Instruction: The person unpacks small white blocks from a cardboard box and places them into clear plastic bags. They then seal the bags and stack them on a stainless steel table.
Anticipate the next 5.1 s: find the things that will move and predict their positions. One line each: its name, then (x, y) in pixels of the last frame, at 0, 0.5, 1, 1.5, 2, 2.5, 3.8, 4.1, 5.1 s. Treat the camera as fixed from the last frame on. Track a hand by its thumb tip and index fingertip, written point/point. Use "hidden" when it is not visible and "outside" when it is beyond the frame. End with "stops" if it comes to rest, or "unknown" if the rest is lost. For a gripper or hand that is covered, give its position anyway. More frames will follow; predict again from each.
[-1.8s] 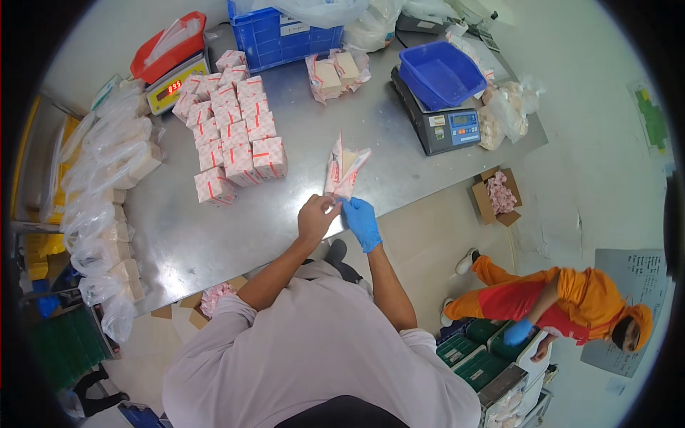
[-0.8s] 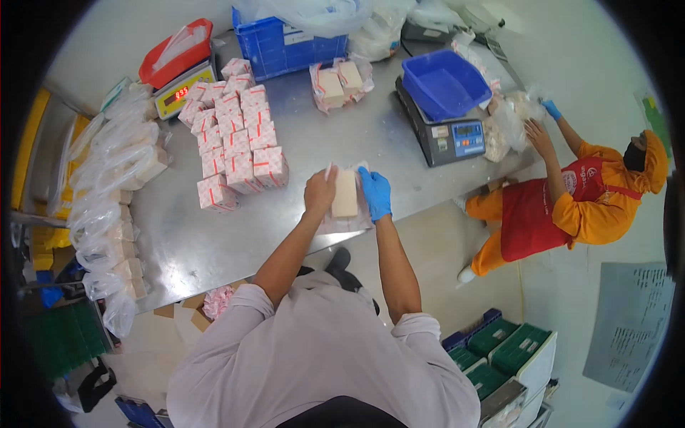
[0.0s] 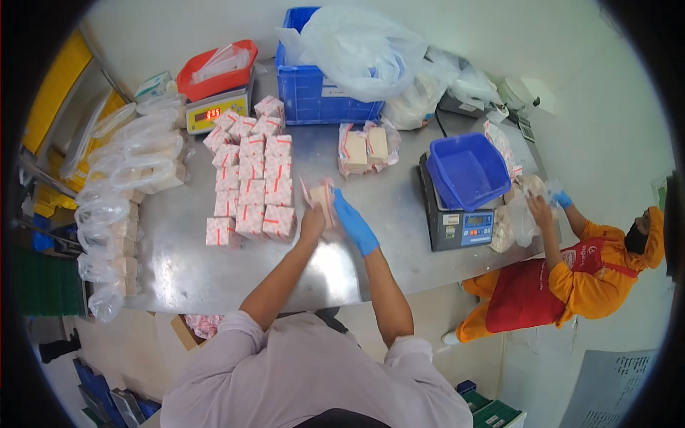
white block in red-printed wrapper: (322, 204) (328, 153) (329, 142) stops
white block in red-printed wrapper: (279, 221) (279, 221) (288, 194) (301, 242) (341, 248) (341, 250) (342, 245) (341, 247) (356, 254)
left hand: (317, 202)/(318, 210) (315, 139)/(317, 144) (290, 181)/(286, 169) (287, 258)/(281, 242) (337, 261)/(332, 253) (330, 256)/(330, 253) (332, 287)/(332, 280) (323, 270)/(314, 269) (345, 274)/(351, 247)
right hand: (336, 198)/(333, 188) (349, 175)/(347, 181) (335, 198)/(335, 200) (296, 262)/(309, 231) (349, 271)/(360, 256) (341, 267)/(346, 262) (326, 279)/(338, 274) (346, 274)/(349, 277) (354, 291)/(360, 289)

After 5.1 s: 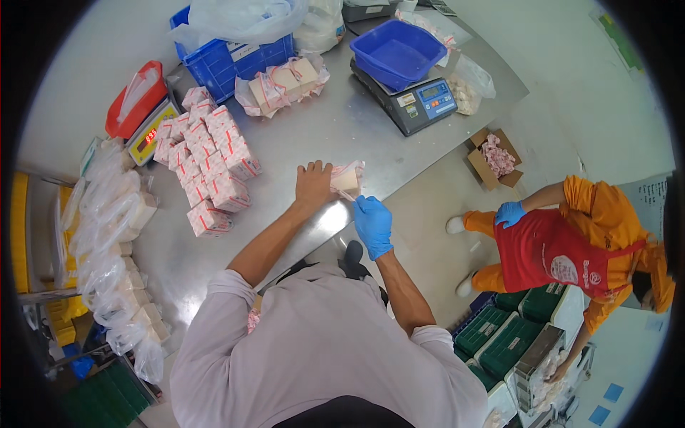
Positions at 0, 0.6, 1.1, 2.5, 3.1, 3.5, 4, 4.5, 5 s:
white block in red-printed wrapper: (342, 181) (337, 174) (339, 171) (319, 173) (319, 175) (319, 179) (318, 185) (315, 187) (319, 171)
left hand: (338, 196)/(330, 168) (328, 209)/(328, 202) (338, 198)/(335, 204) (305, 202)/(303, 203) (316, 201)/(321, 192) (317, 210)/(307, 218) (285, 219)/(285, 223) (296, 166)/(283, 172) (305, 171)/(308, 171)
right hand: (353, 206)/(357, 202) (342, 198)/(346, 200) (340, 203)/(342, 201) (334, 202)/(334, 204) (336, 205)/(340, 206) (338, 205)/(337, 205) (360, 203)/(363, 201) (336, 158)/(343, 160) (340, 167)/(335, 158)

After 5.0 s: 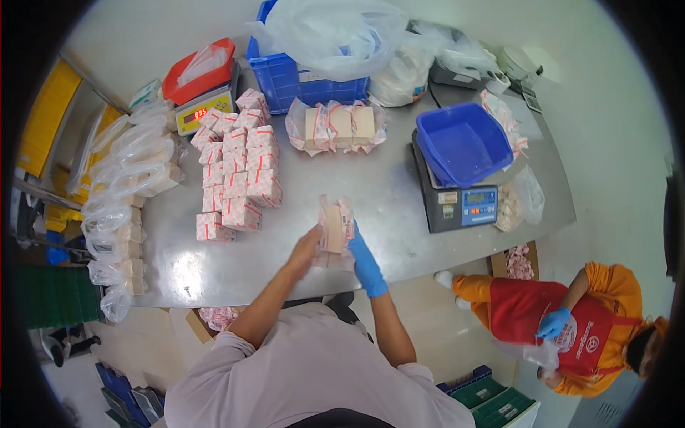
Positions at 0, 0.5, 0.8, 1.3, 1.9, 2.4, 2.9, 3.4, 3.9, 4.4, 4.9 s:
white block in red-printed wrapper: (335, 229) (357, 98) (455, 159) stops
white block in red-printed wrapper: (241, 214) (241, 214) (241, 214) (318, 238) (335, 234) (329, 239) (318, 242) (318, 249) (330, 237) stops
left hand: (321, 225)/(325, 222) (376, 109)/(357, 102) (280, 176)/(255, 162) (316, 244)/(303, 228) (332, 235)/(334, 224) (336, 239)/(334, 229) (330, 220)/(341, 214) (320, 268)/(323, 266) (318, 257)/(319, 253) (327, 268)/(326, 264) (316, 262)/(313, 259)
right hand: (353, 237)/(355, 223) (379, 110)/(378, 103) (384, 160)/(380, 157) (312, 248)/(327, 212) (342, 244)/(360, 225) (339, 247)/(352, 231) (336, 233)/(339, 231) (339, 269)/(339, 264) (329, 258)/(329, 261) (319, 262)/(324, 262) (350, 252)/(347, 257)

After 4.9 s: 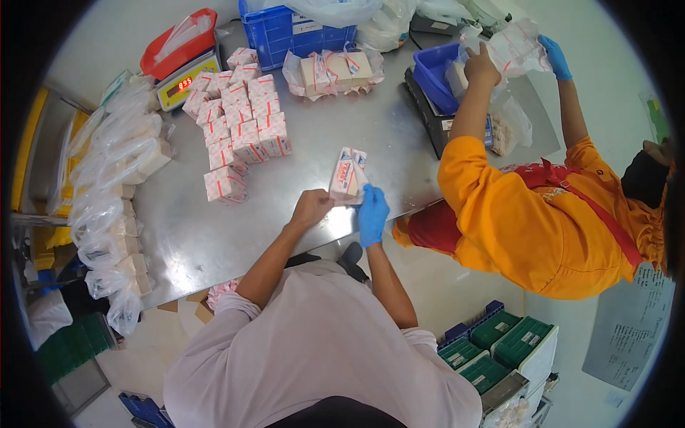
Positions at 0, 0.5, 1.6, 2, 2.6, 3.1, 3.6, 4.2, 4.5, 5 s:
white block in red-printed wrapper: (348, 175) (350, 189) (346, 160) (338, 166) (340, 165) (342, 157) (343, 156) (335, 176) (343, 175) (368, 128)
left hand: (335, 203)/(331, 202) (340, 179)/(365, 169) (329, 190)/(324, 190) (328, 197)/(322, 198) (330, 200)/(322, 199) (340, 181)/(334, 170) (321, 171)/(315, 170) (309, 184)/(297, 173) (306, 157)/(306, 164) (345, 125)/(345, 129)
right hand: (368, 186)/(365, 193) (343, 208)/(345, 211) (347, 189)/(353, 186) (338, 195)/(343, 200) (340, 192)/(341, 200) (351, 177)/(345, 183) (350, 184)/(347, 189) (373, 181)/(385, 181) (376, 154)/(376, 164) (385, 125)/(381, 131)

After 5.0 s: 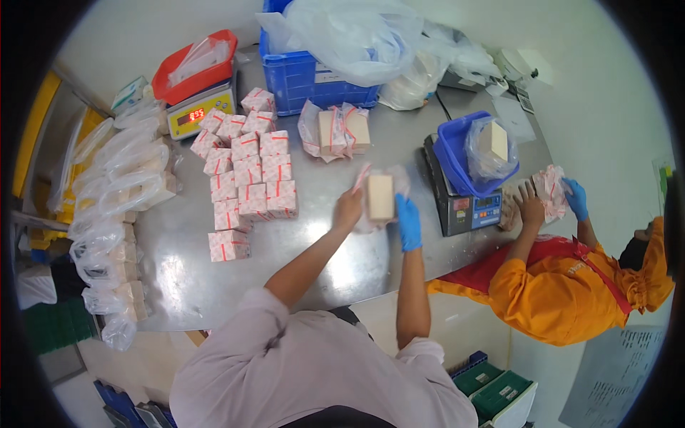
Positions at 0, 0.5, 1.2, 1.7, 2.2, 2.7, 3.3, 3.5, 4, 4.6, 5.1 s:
white block in red-printed wrapper: (380, 197) (391, 173) stops
white block in red-printed wrapper: (281, 199) (286, 199) (323, 250) (323, 250) (320, 239) (315, 246) (317, 250) (321, 248) (318, 251) (322, 269) (333, 277)
left hand: (357, 191)/(357, 192) (289, 204)/(296, 180) (420, 275)/(416, 263) (386, 305)/(399, 297) (324, 235)/(321, 218) (303, 235)/(302, 231) (312, 271)/(314, 266) (310, 266)/(311, 265) (315, 274)/(314, 270) (317, 290)/(312, 289) (326, 265)/(342, 251)
right hand: (398, 197)/(392, 200) (351, 225)/(351, 210) (455, 207)/(435, 177) (493, 184)/(470, 153) (335, 247)/(339, 234) (326, 249)/(331, 240) (332, 269)/(334, 267) (330, 275)/(334, 273) (314, 276)/(319, 277) (364, 273)/(361, 279) (328, 295)/(333, 299)

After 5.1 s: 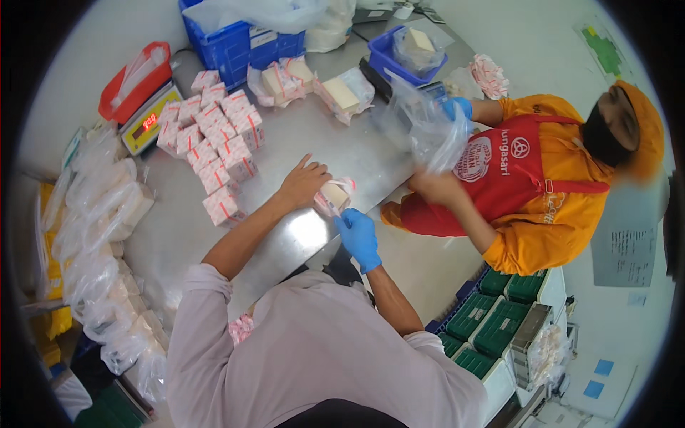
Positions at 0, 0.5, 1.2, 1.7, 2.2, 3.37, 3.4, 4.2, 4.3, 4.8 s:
white block in red-printed wrapper: (333, 195) (316, 170) (316, 170) (316, 172) (314, 179) (310, 136) (305, 126) (314, 112) stops
white block in red-printed wrapper: (224, 208) (224, 208) (224, 208) (224, 208) (224, 208) (224, 208) (224, 208) (289, 196) (304, 187) (309, 188)
left hand: (319, 196)/(329, 175) (319, 209)/(322, 195) (320, 205)/(317, 200) (305, 211)/(307, 208) (292, 213)/(291, 214) (292, 154)/(297, 156) (294, 141)/(299, 143) (289, 205)/(271, 189) (304, 197)/(292, 177) (293, 190)/(293, 188)
right hand: (335, 219)/(342, 222) (328, 199)/(325, 199) (325, 206)/(325, 201) (325, 202)/(325, 204) (341, 205)/(340, 213) (326, 134)/(327, 132) (324, 119)/(326, 115) (292, 216)/(294, 178) (314, 204)/(311, 171) (319, 189)/(318, 176)

